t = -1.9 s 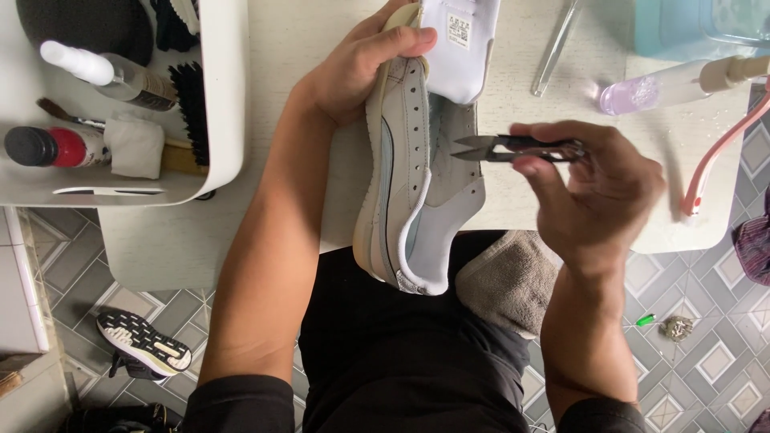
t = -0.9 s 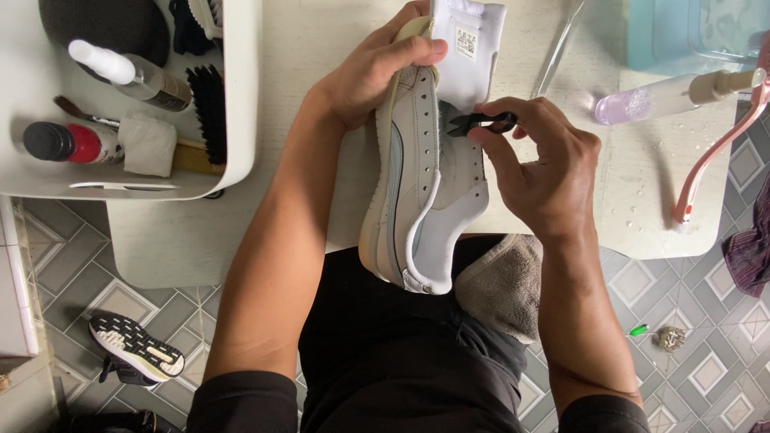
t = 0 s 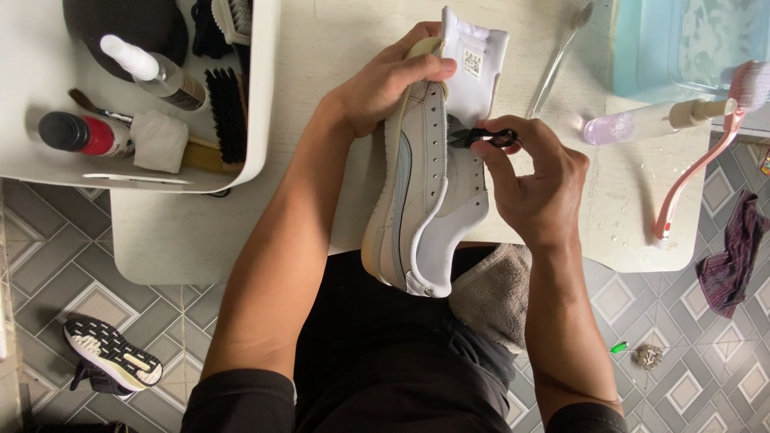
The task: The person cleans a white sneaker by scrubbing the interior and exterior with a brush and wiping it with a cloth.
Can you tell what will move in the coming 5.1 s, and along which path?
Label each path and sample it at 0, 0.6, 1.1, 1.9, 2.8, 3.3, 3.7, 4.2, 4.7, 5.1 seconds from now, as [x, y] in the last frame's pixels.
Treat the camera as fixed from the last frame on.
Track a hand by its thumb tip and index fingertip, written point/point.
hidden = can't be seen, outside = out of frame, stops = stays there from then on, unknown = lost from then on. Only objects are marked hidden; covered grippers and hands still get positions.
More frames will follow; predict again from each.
black thread snips: [480, 137] [484, 143] [459, 140] [463, 147] hidden hidden hidden hidden hidden hidden
right hand: [481, 140]/[489, 128] [475, 153]/[477, 137] [460, 164]/[489, 175] [458, 169]/[480, 150] [502, 139]/[498, 167] [477, 143]/[494, 179] [485, 154]/[498, 184] [478, 153]/[498, 182] [465, 168]/[486, 183] [473, 161]/[483, 183]

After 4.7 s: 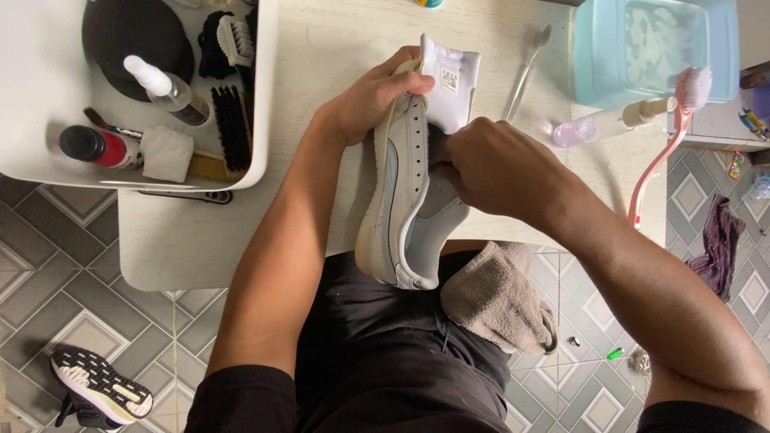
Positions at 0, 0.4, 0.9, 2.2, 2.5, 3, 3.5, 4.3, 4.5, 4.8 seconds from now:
right hand: [445, 167]/[465, 180] [452, 160]/[462, 180] [450, 163]/[445, 179] [456, 146]/[474, 166] [453, 148]/[468, 169] [468, 152]/[473, 170] [454, 158]/[461, 168] [509, 179]/[519, 160] [509, 186]/[519, 148] [444, 182]/[450, 199]

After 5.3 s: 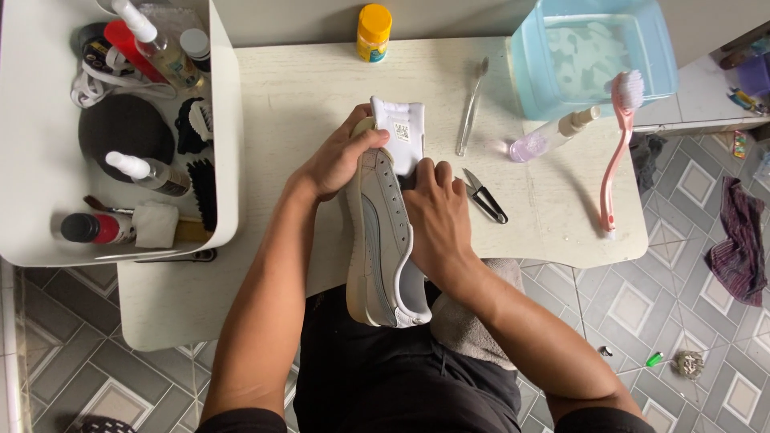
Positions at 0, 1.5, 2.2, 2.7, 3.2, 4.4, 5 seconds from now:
white sneaker: [387, 216] [385, 223] [393, 225] [392, 225] [386, 226] [391, 224] [380, 241]
gray-brown cloth: [469, 322] [469, 322] [469, 322] [469, 322] [469, 322] [469, 322] [488, 332]
left hand: [391, 135]/[392, 122] [390, 139]/[392, 122] [393, 139]/[393, 124] [380, 139]/[385, 134] [380, 139]/[385, 136] [383, 142]/[390, 127] [381, 153]/[384, 152]
right hand: [426, 213]/[415, 203] [419, 224]/[408, 213] [406, 225]/[404, 219] [530, 284]/[540, 295] [487, 275]/[490, 270] [469, 242]/[467, 240] [498, 327]/[509, 340]

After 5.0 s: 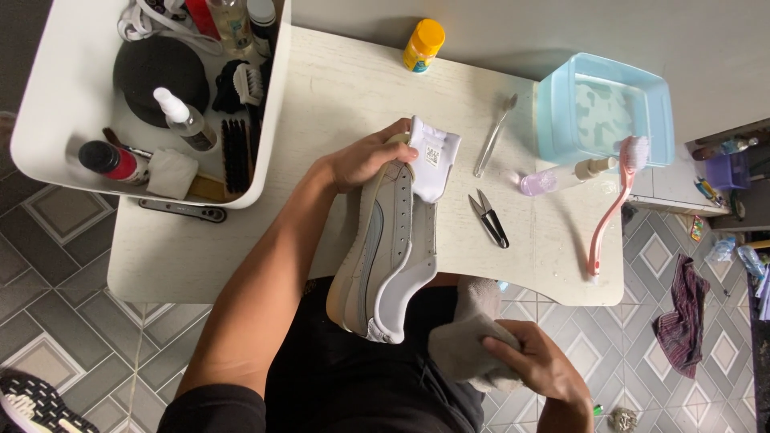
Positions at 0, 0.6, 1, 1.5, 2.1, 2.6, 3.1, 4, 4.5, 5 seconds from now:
white sneaker: [392, 236] [393, 243] [396, 239] [400, 243] [402, 241] [398, 228] [439, 225] [431, 271] [402, 267] [404, 272]
gray-brown cloth: [473, 344] [436, 268] [459, 250] [460, 259] [456, 266] [499, 332] [478, 334] [500, 339] [487, 337] [524, 391]
left hand: [413, 152]/[414, 152] [426, 163]/[436, 157] [423, 171]/[438, 167] [431, 172]/[438, 158] [421, 166]/[430, 152] [404, 146]/[425, 125] [362, 227]/[329, 158] [357, 319]/[329, 285] [367, 350]/[347, 307] [469, 380]/[488, 352]
right hand: [485, 340]/[492, 355] [429, 285]/[413, 235] [403, 299]/[421, 304] [412, 271]/[414, 263] [413, 268]/[417, 260] [551, 350]/[551, 306] [529, 351]/[541, 383] [553, 365]/[535, 333] [532, 380]/[511, 340] [589, 397]/[595, 392]

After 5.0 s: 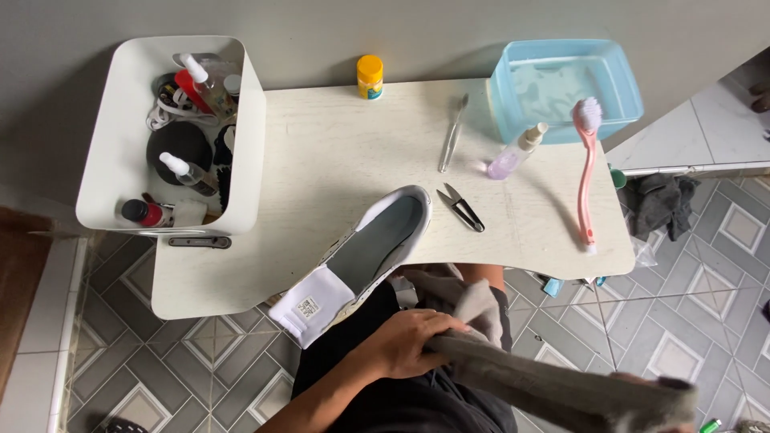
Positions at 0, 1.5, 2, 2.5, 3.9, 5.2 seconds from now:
white sneaker: [359, 259] [359, 259] [359, 259] [359, 259] [361, 222] [339, 211]
gray-brown cloth: [529, 373] [523, 336] [478, 346] [489, 329] [418, 304] [473, 338]
left hand: [451, 358]/[467, 329] [521, 366]/[523, 313] outside/[543, 424] [419, 369]/[425, 346] [337, 273]/[317, 250] [343, 257]/[284, 222]
right hand: [624, 380]/[629, 373] [522, 340]/[579, 330] outside unknown

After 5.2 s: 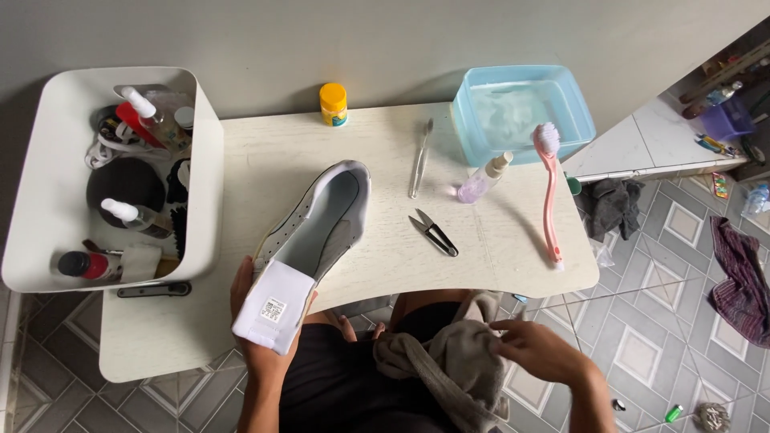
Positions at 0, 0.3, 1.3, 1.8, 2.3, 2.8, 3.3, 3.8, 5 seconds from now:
white sneaker: [307, 249] [307, 250] [301, 242] [301, 242] [295, 245] [299, 237] [306, 244] [307, 244] [347, 196]
gray-brown cloth: [451, 361] [434, 354] [414, 311] stops
clear toothbrush: [422, 158] [422, 158] [422, 158] [422, 158] [422, 158] [422, 158] [422, 158] [411, 153] [481, 227]
left hand: [314, 294]/[247, 265] [313, 294]/[256, 266] [310, 290]/[248, 258] [308, 292]/[243, 258] [304, 298]/[239, 261] [308, 293]/[247, 256] [310, 289]/[266, 263] [310, 296]/[253, 259] [313, 250]/[280, 208]
right hand: [492, 345]/[491, 325] [458, 342]/[462, 336] unknown

